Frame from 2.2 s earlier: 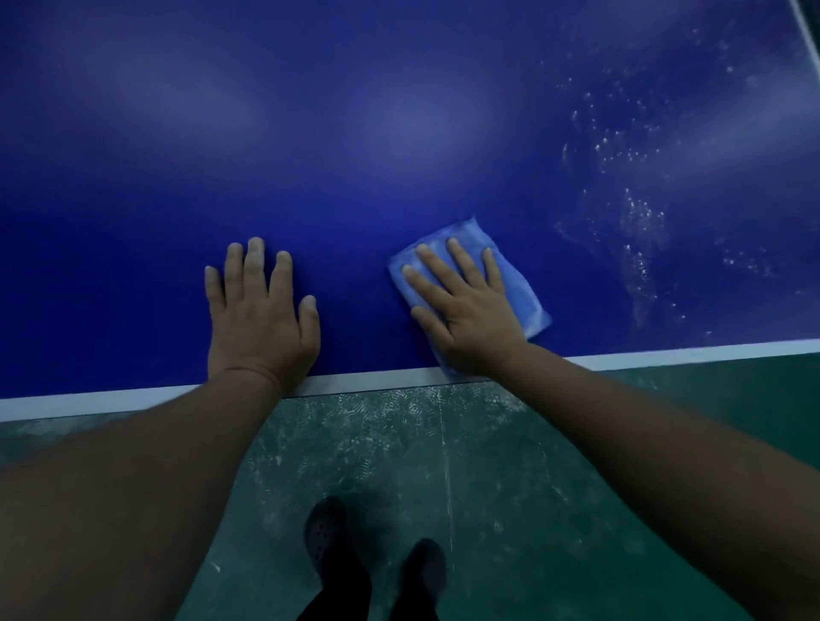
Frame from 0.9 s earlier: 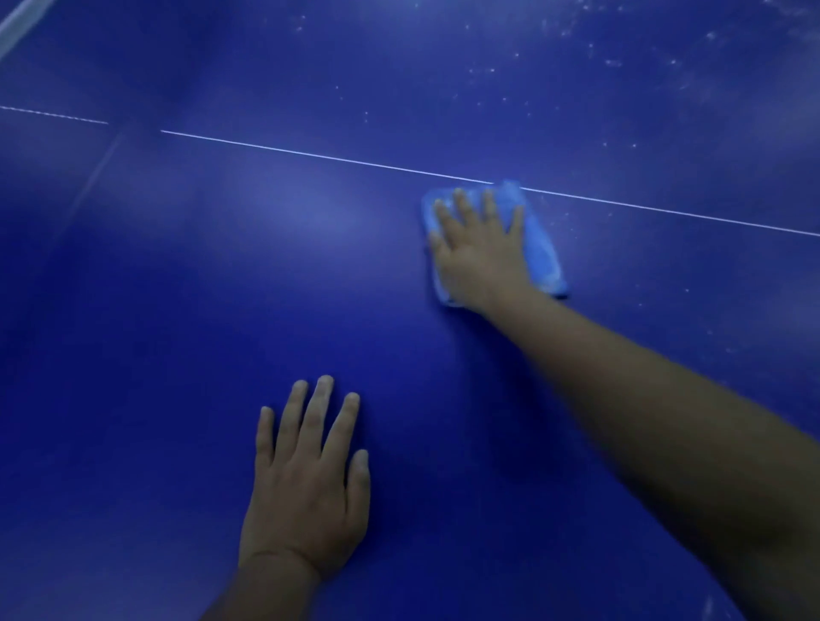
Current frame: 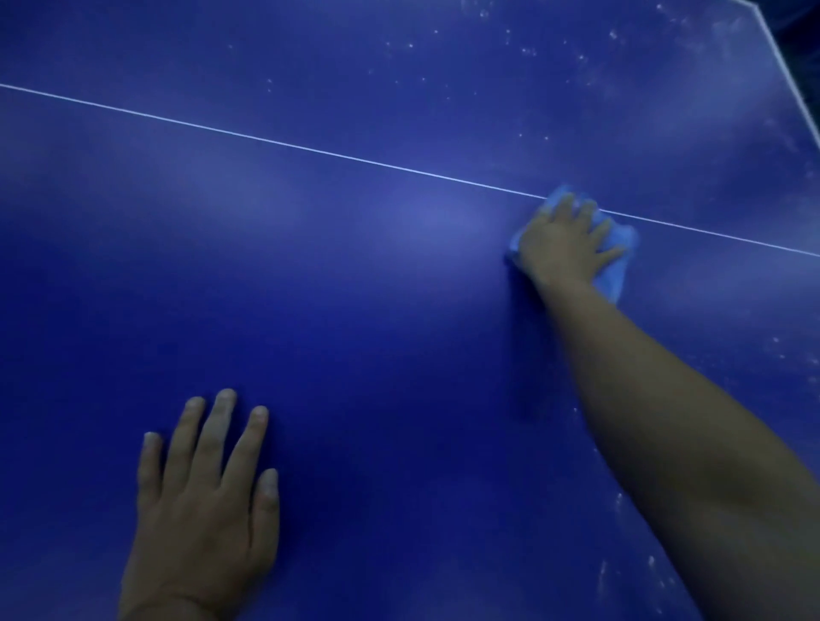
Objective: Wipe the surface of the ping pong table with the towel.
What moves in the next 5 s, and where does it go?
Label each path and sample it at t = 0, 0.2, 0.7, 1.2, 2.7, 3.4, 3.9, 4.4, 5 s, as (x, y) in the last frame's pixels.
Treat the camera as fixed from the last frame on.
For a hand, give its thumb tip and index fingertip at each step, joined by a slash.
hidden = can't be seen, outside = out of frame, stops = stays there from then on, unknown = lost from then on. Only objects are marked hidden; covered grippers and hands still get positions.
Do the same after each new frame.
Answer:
folded light blue towel: (575, 247) (450, 252) (475, 353) (522, 385) (634, 543) outside outside outside outside
left hand: (266, 472)/(252, 416) (268, 473)/(252, 416) (267, 469)/(250, 414) (264, 464)/(246, 410) (300, 592)/(279, 498) outside outside stops
right hand: (554, 214)/(576, 199) (407, 259)/(400, 223) (434, 379)/(414, 336) (478, 407)/(457, 362) (573, 547)/(559, 471) outside outside outside outside

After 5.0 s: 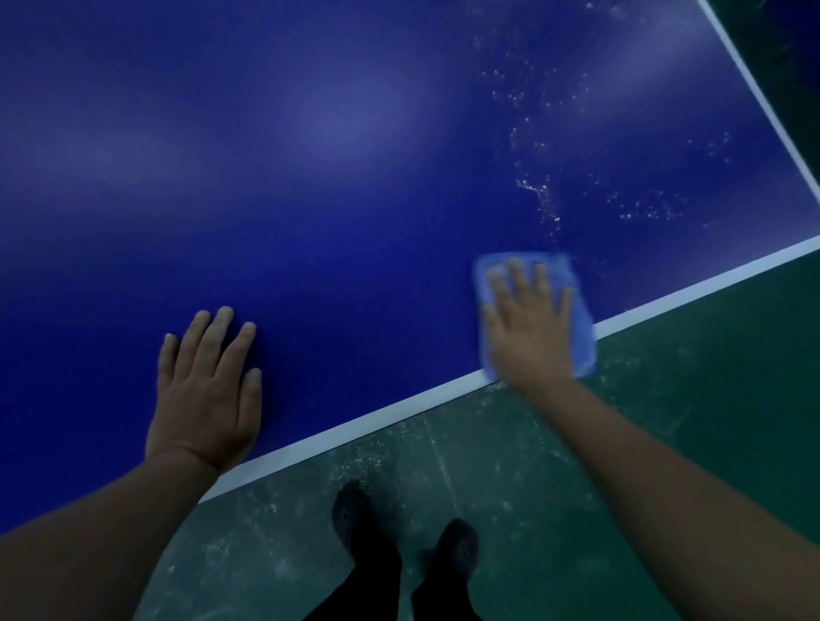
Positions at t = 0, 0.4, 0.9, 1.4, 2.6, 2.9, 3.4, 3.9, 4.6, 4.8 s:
folded light blue towel: (533, 318) (451, 356) (529, 315) (547, 298) (600, 223) (630, 255) (637, 256) (643, 267) (492, 257) (664, 243)
left hand: (253, 368)/(242, 328) (252, 368)/(242, 327) (253, 369)/(242, 327) (268, 368)/(239, 327) (437, 351)/(395, 316) stops
right hand: (490, 303)/(496, 270) (405, 381)/(395, 341) (484, 309)/(490, 272) (502, 308)/(512, 254) (583, 206)/(587, 174) (620, 226)/(628, 202) (617, 234)/(622, 205) (626, 252)/(634, 220) (468, 266)/(454, 231) (648, 218)/(658, 195)

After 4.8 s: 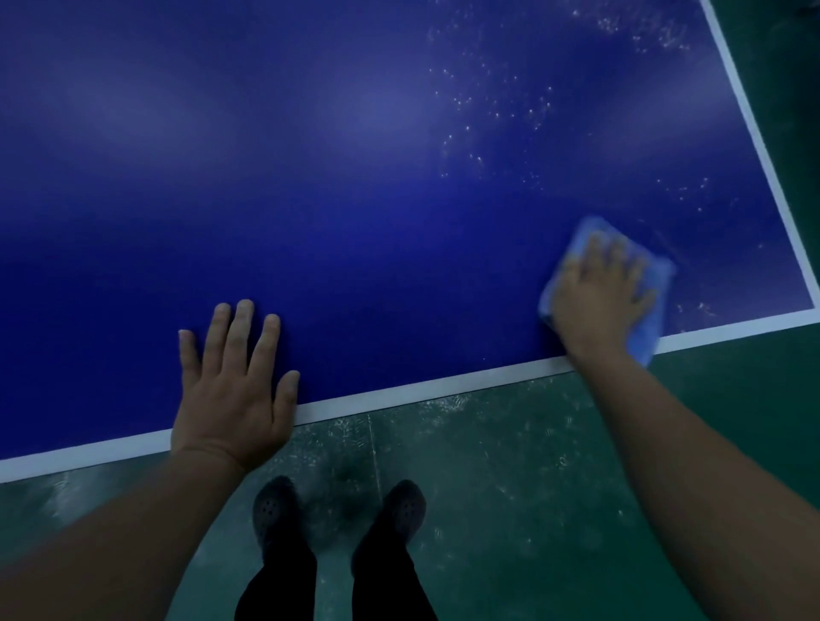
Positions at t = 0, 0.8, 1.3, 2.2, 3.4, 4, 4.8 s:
folded light blue towel: (607, 291) (503, 327) (554, 308) (449, 314) (444, 318) (429, 193) (397, 59)
left hand: (289, 369)/(263, 318) (290, 368)/(263, 320) (291, 369)/(265, 320) (182, 393)/(173, 343) (168, 400)/(136, 355) (283, 171)/(271, 157) (307, 72)/(286, 61)
right hand: (580, 260)/(603, 236) (461, 326)/(454, 300) (647, 224)/(649, 203) (401, 326)/(400, 283) (398, 323)/(396, 281) (398, 208)/(376, 181) (371, 73)/(347, 55)

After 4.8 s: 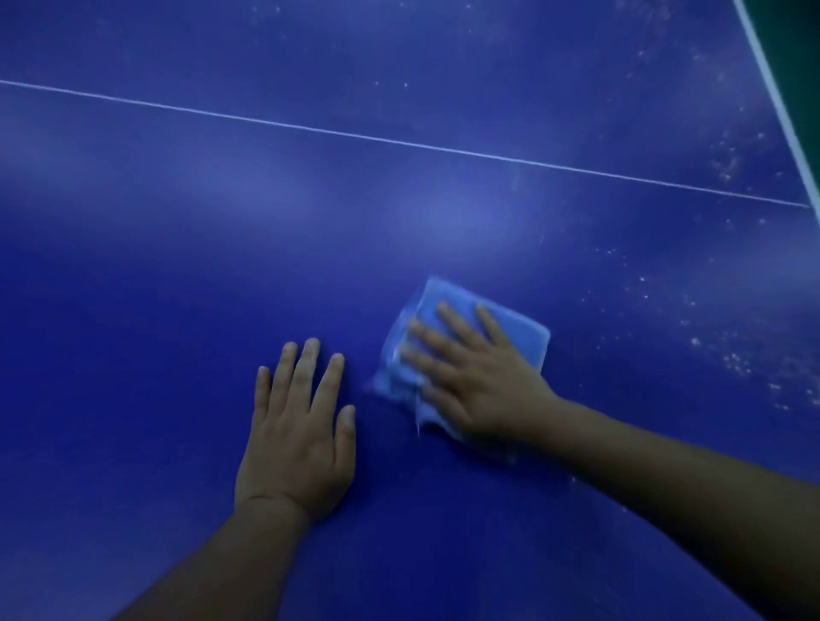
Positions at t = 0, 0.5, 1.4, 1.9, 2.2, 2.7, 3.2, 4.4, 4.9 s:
folded light blue towel: (464, 362) (406, 249) (633, 203) (659, 212) (540, 347) (579, 433) (599, 495) (698, 535) outside
left hand: (347, 404)/(335, 355) (347, 408)/(334, 365) (361, 393)/(332, 364) (361, 393)/(332, 365) (360, 399)/(333, 363) (353, 403)/(330, 360) (354, 403)/(331, 357) outside outside
right hand: (428, 384)/(408, 346) (365, 245)/(361, 213) (603, 176)/(616, 152) (624, 187)/(639, 164) (505, 360)/(486, 322) (553, 456)/(518, 416) (564, 519)/(537, 466) (644, 504)/(652, 451) outside/(663, 570)

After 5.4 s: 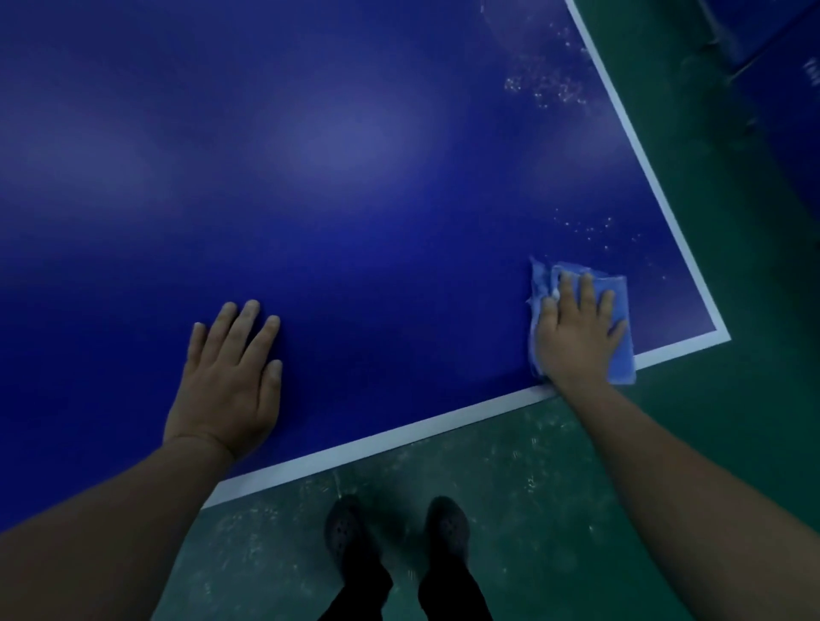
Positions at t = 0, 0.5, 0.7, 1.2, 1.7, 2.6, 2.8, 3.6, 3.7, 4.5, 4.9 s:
folded light blue towel: (582, 324) (617, 325) (530, 343) (606, 333) (662, 314) (679, 296) (636, 330) (657, 319) (663, 308) (524, 314) (621, 231)
left hand: (275, 361)/(267, 319) (297, 361)/(260, 320) (432, 375)/(397, 337) (495, 371)/(447, 341) (490, 372)/(442, 345) (491, 372)/(444, 344) (489, 373)/(442, 345) (488, 374)/(441, 346) (489, 373)/(441, 346) (493, 364)/(443, 342) (495, 363)/(443, 356)
right hand: (555, 298)/(575, 274) (591, 302)/(605, 273) (495, 347)/(488, 309) (580, 341)/(568, 304) (632, 309)/(628, 274) (651, 284)/(647, 251) (613, 338)/(599, 301) (621, 324)/(612, 288) (634, 315)/(622, 282) (495, 331)/(475, 297) (594, 219)/(595, 191)

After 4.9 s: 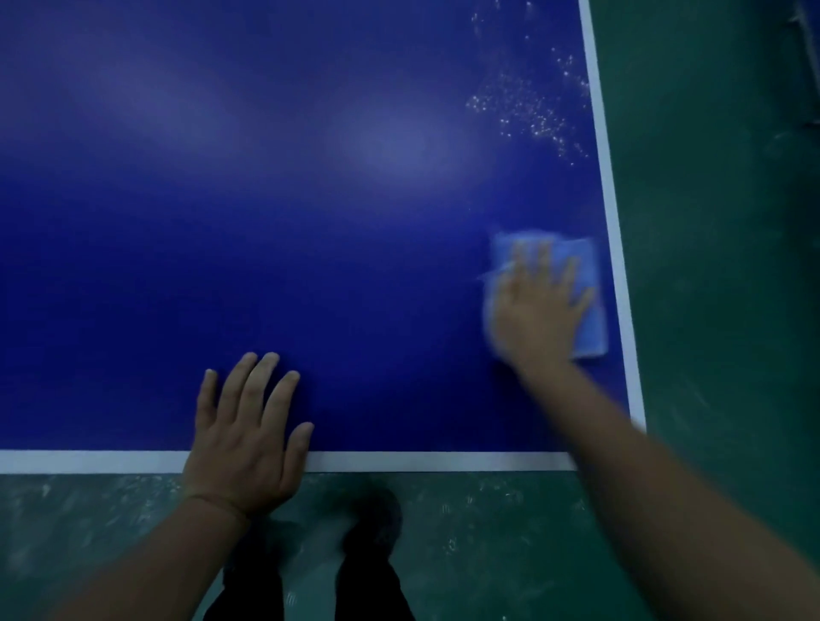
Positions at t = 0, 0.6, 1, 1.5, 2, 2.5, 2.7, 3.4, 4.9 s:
folded light blue towel: (546, 297) (583, 384) (520, 319) (591, 386) (599, 312) (532, 282) (594, 254) (491, 190) (575, 256)
left hand: (306, 410)/(277, 383) (311, 416)/(278, 379) (305, 419)/(278, 377) (307, 419)/(280, 378) (313, 413)/(282, 380) (392, 398)/(339, 381) (430, 387)/(378, 377) (424, 386)/(374, 379) (441, 383)/(378, 375)
right hand: (513, 274)/(530, 243) (541, 370)/(545, 329) (478, 300)/(493, 263) (555, 396)/(542, 355) (559, 314)/(551, 276) (501, 305)/(476, 275) (556, 265)/(538, 234) (455, 199)/(442, 166) (537, 262)/(522, 225)

